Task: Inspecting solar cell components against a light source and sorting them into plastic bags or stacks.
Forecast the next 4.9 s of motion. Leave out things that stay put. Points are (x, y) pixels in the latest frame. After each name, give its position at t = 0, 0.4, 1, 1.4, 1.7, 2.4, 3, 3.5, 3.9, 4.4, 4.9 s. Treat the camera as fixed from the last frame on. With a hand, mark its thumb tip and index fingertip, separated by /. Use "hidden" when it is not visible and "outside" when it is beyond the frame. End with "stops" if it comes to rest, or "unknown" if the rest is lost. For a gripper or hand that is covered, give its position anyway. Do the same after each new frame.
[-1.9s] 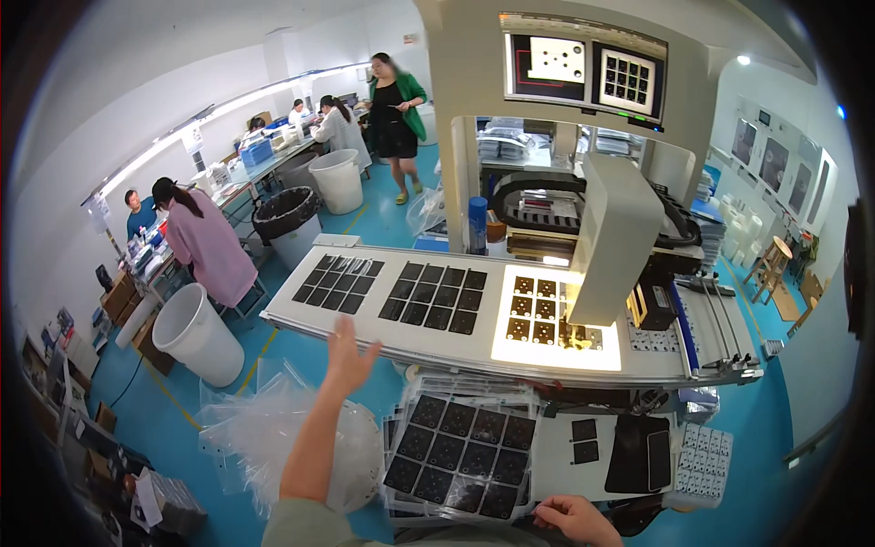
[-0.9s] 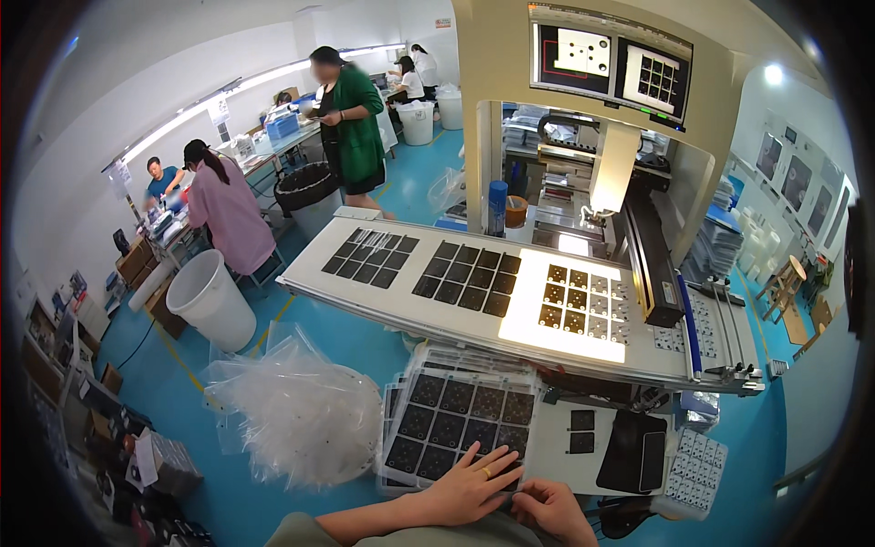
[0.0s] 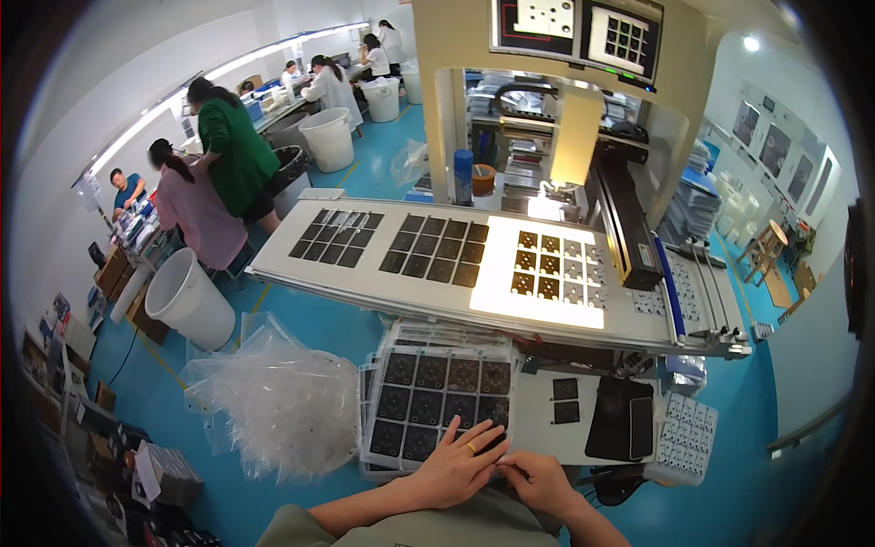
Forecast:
clear protective plastic film: (440, 408) (440, 408) (440, 408) (440, 408) (440, 408) (440, 408) (439, 402) (413, 388) (286, 305) (263, 340) (249, 367)
left hand: (495, 468)/(510, 440) (495, 470)/(498, 455) (496, 460)/(501, 453) (497, 459)/(501, 450) (496, 460)/(499, 451) (493, 460)/(495, 455) (501, 455)/(495, 446) (400, 354)/(391, 353) (238, 276)/(238, 283) (250, 364)/(248, 361) (285, 405)/(284, 406)
right hand: (508, 468)/(505, 464) (502, 476)/(498, 471) (506, 468)/(499, 464) (509, 462)/(504, 457) (509, 467)/(503, 460) (505, 473)/(501, 465) (503, 459)/(502, 472) (505, 459)/(508, 473) (506, 457)/(504, 471) (512, 455)/(506, 450) (518, 450)/(503, 437)

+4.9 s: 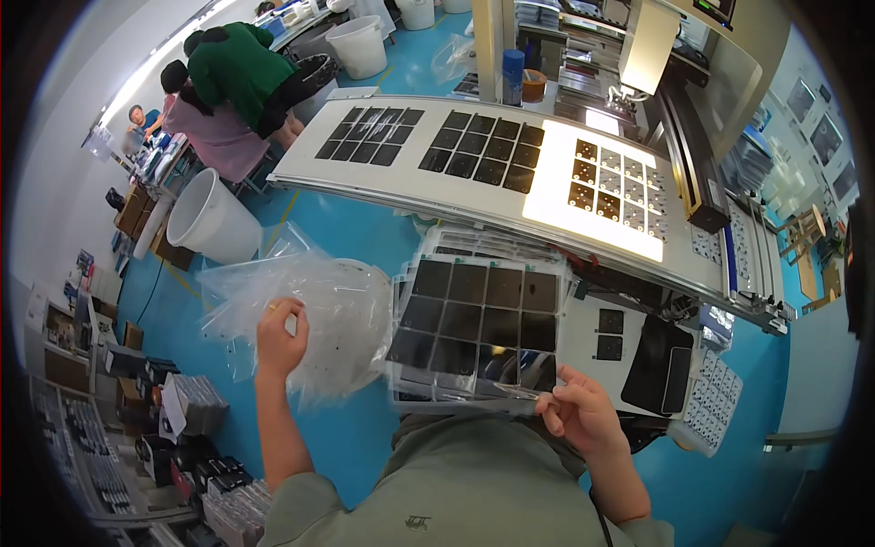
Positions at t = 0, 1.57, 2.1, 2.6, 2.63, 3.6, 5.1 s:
clear sheet of twelve black tiles: (480, 328) (486, 289) stops
left hand: (306, 324)/(306, 325) (431, 351)/(439, 311) (422, 350)/(433, 322) (425, 338)/(418, 343) (425, 338)/(417, 344) (423, 342)/(424, 326) (427, 341)/(420, 341)
right hand: (562, 389)/(547, 371) (758, 262)/(770, 276) stops

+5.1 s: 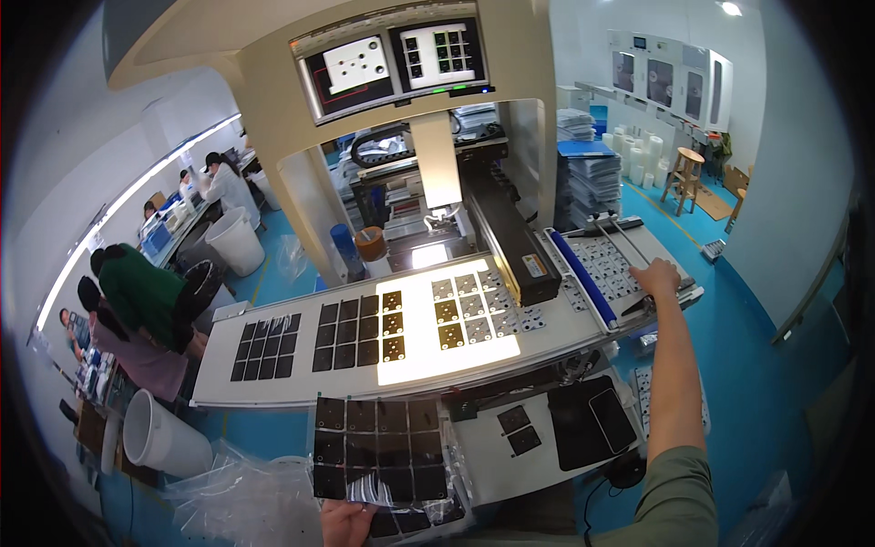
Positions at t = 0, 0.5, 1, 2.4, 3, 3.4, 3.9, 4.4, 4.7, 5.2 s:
sheet of white dotted tiles: (602, 269) (602, 269) (602, 269) (602, 269) (602, 269) (602, 269) (602, 269) (602, 269) (602, 269) (625, 262)
left hand: (361, 504)/(353, 506) (363, 504)/(352, 508) (363, 505)/(357, 491) (364, 506)/(355, 507) (363, 508)/(360, 496) (364, 507)/(361, 492) (359, 506)/(350, 505) (357, 504)/(350, 496) (355, 509)/(350, 490) (356, 513)/(351, 485)
right hand: (633, 272)/(655, 271) (637, 271)/(661, 269) (637, 271)/(661, 270) (636, 271)/(660, 271) (636, 271)/(660, 270) (636, 271)/(660, 270) (634, 272)/(658, 273) (631, 271)/(657, 271) (644, 256)/(663, 263) (655, 269)/(671, 271)

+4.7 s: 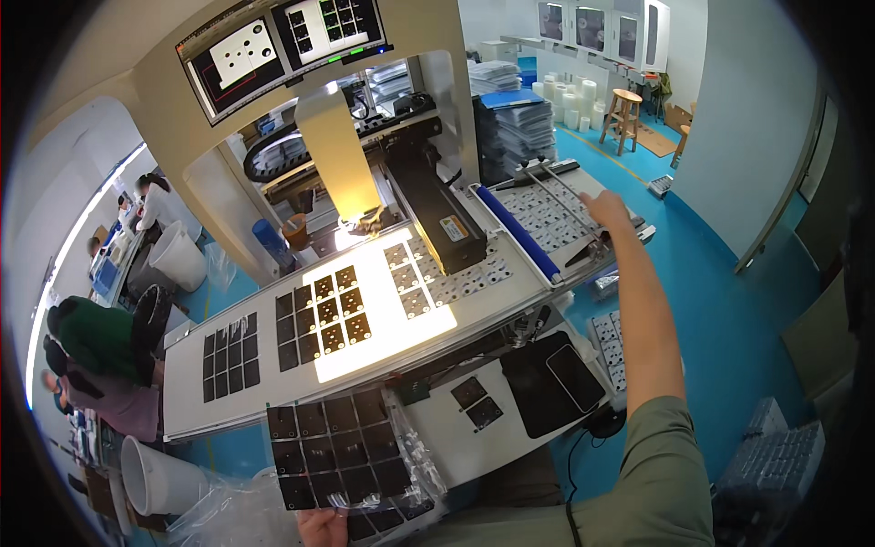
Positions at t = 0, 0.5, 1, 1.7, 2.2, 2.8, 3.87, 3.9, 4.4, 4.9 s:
clear sheet of twelve black tiles: (336, 450) (338, 451) (335, 450) (336, 452) (331, 448) (304, 459) (138, 401) (141, 396) (198, 382) (198, 377)
sheet of white dotted tiles: (539, 219) (564, 208) (601, 177) (677, 289) (639, 341) stops
left hand: (332, 514)/(322, 496) (335, 518)/(321, 490) (334, 519)/(321, 491) (328, 513)/(313, 483) (331, 506)/(329, 513) (301, 522)/(282, 501) (150, 446)/(143, 435) (151, 436)/(145, 427) (204, 415)/(188, 416) (208, 408)/(192, 411)
right hand: (584, 199)/(606, 205) (599, 211)/(617, 212) (642, 163)/(645, 169) (716, 253)/(715, 255) (682, 341)/(681, 342) (682, 342)/(688, 340) (645, 320)/(644, 327) (646, 321)/(646, 328) (666, 317)/(667, 324) (647, 319)/(647, 325)

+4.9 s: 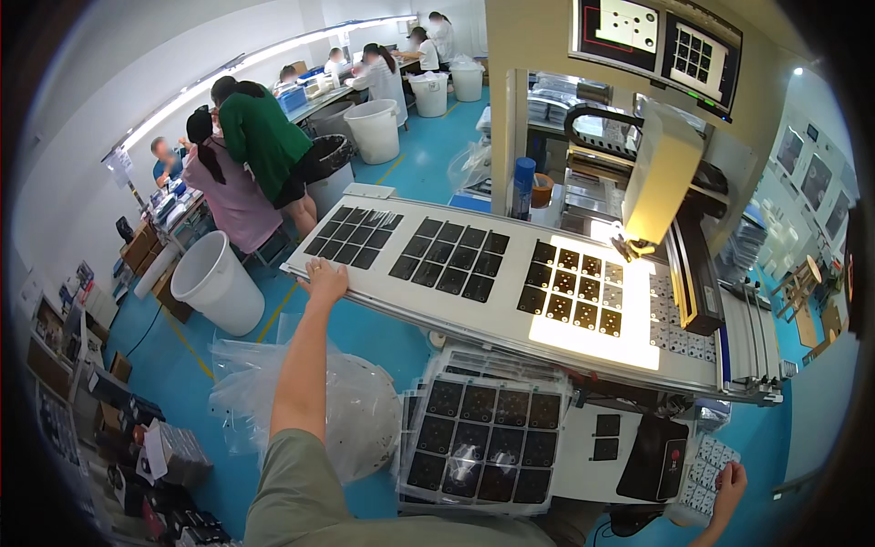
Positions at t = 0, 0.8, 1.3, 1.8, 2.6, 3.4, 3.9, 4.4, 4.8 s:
left hand: (345, 268)/(323, 259) (457, 276)/(451, 258) (580, 539)/(577, 532) (561, 530)/(557, 527) (549, 534)/(547, 532) (552, 532)/(549, 533) (556, 533)/(554, 531) stops
right hand: (735, 463)/(730, 469) (769, 402)/(769, 401) (762, 352)/(772, 365) (758, 343)/(774, 360) stops

